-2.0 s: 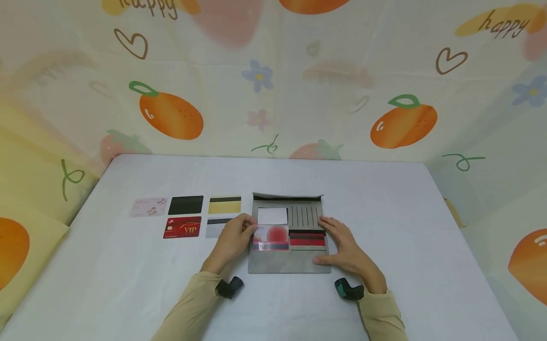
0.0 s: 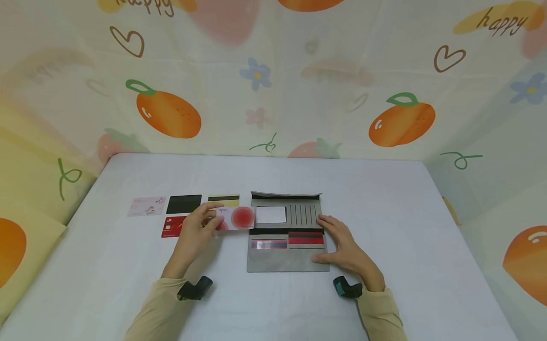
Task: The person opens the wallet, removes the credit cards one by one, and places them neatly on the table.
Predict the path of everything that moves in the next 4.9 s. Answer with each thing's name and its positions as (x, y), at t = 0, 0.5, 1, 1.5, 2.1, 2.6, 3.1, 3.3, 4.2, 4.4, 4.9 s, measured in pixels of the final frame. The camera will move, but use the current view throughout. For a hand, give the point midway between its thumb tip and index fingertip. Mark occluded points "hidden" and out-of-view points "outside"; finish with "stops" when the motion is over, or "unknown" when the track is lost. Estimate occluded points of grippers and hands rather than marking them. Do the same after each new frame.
white and pink card with red circle: (235, 218) (209, 217) (183, 222) (159, 223) (143, 224) (139, 227) stops
left hand: (218, 211) (191, 212) (165, 215) (141, 215) (126, 217) (121, 221) (119, 223) (119, 223) (128, 217) (138, 216) (162, 216)

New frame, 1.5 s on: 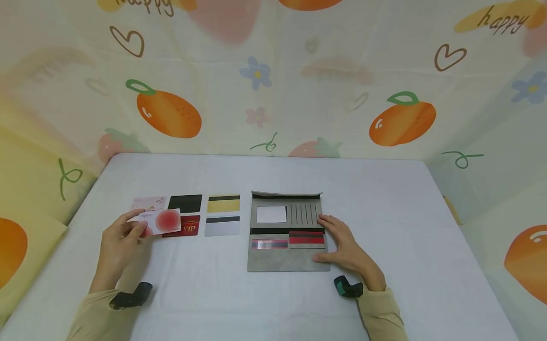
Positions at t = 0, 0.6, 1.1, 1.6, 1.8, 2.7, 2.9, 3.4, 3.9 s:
white and pink card with red circle: (160, 223) (144, 224) (140, 227) stops
left hand: (142, 215) (126, 217) (122, 221) (120, 223) (120, 223) (128, 217) (138, 216) (162, 215) (187, 222)

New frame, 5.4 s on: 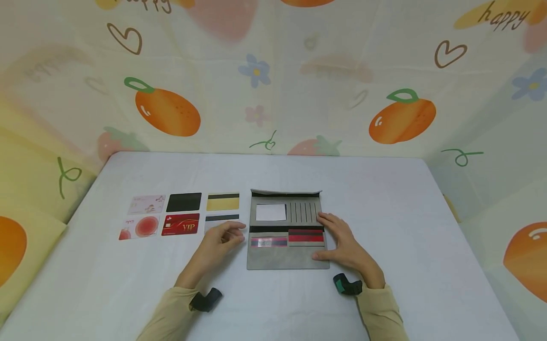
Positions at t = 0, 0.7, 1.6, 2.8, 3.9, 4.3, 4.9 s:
bright red card with magnetic stripe: (269, 242) (269, 242) (271, 242) (271, 242) (269, 237) (268, 237) (262, 227)
left hand: (240, 233) (251, 239) (251, 242) (251, 241) (249, 233) (250, 235) (246, 228)

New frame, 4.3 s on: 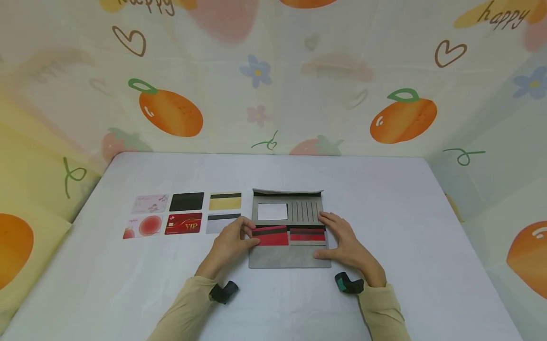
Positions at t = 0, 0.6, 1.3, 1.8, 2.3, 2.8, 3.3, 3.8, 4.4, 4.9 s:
bright red card with magnetic stripe: (270, 236) (264, 226) (246, 231) (233, 237) (226, 240) (224, 243) stops
left hand: (252, 234) (248, 227) (229, 229) (217, 234) (210, 237) (207, 239) (206, 241) stops

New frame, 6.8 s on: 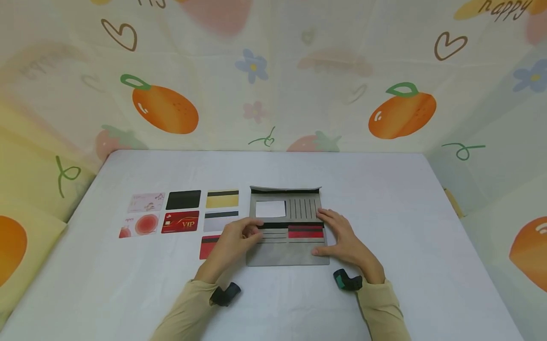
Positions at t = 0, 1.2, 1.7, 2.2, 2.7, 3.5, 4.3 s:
left hand: (259, 230) (286, 226) (287, 227) (289, 226) (287, 225) (290, 224) (288, 220)

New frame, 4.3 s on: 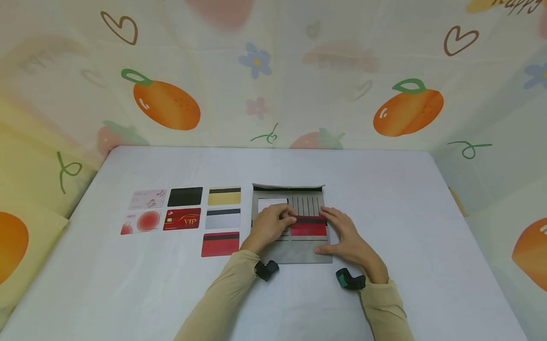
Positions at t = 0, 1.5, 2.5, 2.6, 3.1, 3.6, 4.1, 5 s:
dark red card with magnetic stripe: (308, 225) (294, 216) (252, 225) (247, 225) (225, 227) (203, 232) (188, 237) (179, 244)
left hand: (291, 218) (277, 210) (235, 216) (229, 217) (206, 221) (184, 224) (169, 228) (160, 237)

